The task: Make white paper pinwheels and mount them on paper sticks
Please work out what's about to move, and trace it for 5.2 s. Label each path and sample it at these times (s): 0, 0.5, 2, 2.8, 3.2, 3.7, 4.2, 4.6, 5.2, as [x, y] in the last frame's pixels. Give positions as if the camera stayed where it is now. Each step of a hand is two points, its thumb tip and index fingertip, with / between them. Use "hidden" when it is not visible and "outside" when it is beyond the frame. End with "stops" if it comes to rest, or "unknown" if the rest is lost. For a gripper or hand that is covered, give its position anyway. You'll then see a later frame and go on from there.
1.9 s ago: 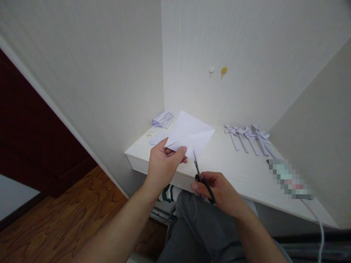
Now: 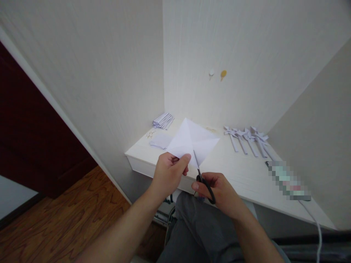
creased white paper square: [192, 142] [191, 141] [193, 143] [177, 130] [194, 173] [209, 158] [211, 158] [196, 144] [185, 138]
black-handled scissors: [200, 175] [200, 173] [201, 173] [204, 174] [222, 160] [237, 158] [236, 159] [214, 163] [199, 174]
left hand: [192, 154]/[188, 171] [191, 154]/[188, 171] [193, 156]/[188, 173] [177, 146]/[175, 150] [185, 178]/[185, 181] [203, 165]/[200, 168] [208, 164]/[205, 170] [194, 151]/[190, 155] [184, 148]/[182, 151]
right hand: [188, 187]/[202, 193] [189, 184]/[201, 193] [189, 183]/[202, 193] [194, 185]/[203, 191] [206, 168]/[209, 167] [219, 160]/[224, 163] [219, 159]/[223, 162] [204, 167]/[205, 173] [190, 184]/[198, 191]

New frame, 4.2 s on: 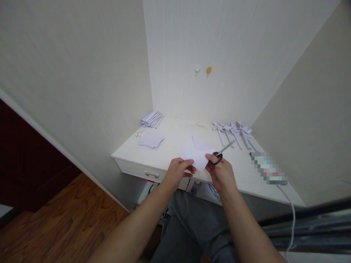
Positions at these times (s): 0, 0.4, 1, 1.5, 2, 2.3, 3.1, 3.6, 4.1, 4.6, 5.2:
creased white paper square: [197, 153] [181, 140] [170, 136] [172, 137] [171, 137] [170, 137] [171, 136] stops
black-handled scissors: [220, 153] [199, 159] [185, 170] stops
left hand: [195, 160]/[192, 165] [180, 148]/[177, 152] [170, 145]/[168, 149] [171, 147]/[169, 150] [174, 149]/[172, 152] [174, 149]/[172, 156] [172, 148]/[171, 156] stops
right hand: [204, 154]/[209, 156] [190, 162]/[192, 169] [176, 181]/[185, 187] stops

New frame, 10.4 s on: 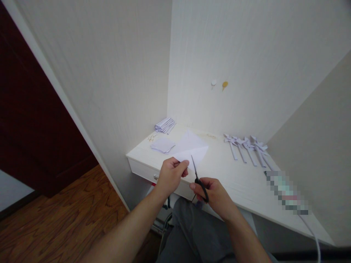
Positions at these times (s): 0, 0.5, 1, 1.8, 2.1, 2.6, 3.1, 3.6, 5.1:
creased white paper square: [190, 149] [191, 150] [191, 150] [191, 150] [191, 150] [191, 151] [191, 151] [191, 151] [197, 175]
black-handled scissors: [197, 178] [198, 177] [198, 177] [198, 177] [198, 177] [197, 177] [198, 177] [198, 177] [221, 168]
left hand: [189, 161]/[187, 171] [190, 161]/[188, 172] [190, 161]/[188, 173] [190, 162]/[188, 173] [190, 162]/[188, 173] [190, 162]/[188, 173] [191, 162]/[188, 174] [191, 162]/[188, 174] [189, 179]/[190, 182]
right hand: [186, 184]/[198, 195] [187, 184]/[198, 195] [186, 184]/[198, 195] [187, 183]/[198, 195] [187, 183]/[198, 195] [187, 184]/[198, 195] [187, 185]/[198, 196] [187, 184]/[199, 195] [207, 172]/[210, 175]

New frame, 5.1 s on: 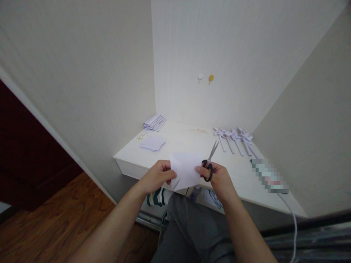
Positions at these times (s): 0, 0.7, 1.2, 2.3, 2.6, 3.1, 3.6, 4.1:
creased white paper square: [186, 170] [192, 156] [191, 156] [175, 143] stops
black-handled scissors: [209, 161] [214, 159] [213, 160] [185, 175] stops
left hand: [177, 175]/[178, 178] [186, 166]/[184, 173] [187, 166]/[185, 174] [173, 153]/[172, 162] [174, 154]/[172, 163] [176, 157]/[174, 168] stops
right hand: [195, 167]/[199, 169] [200, 161]/[201, 167] [198, 162]/[199, 169] [175, 186]/[185, 193] stops

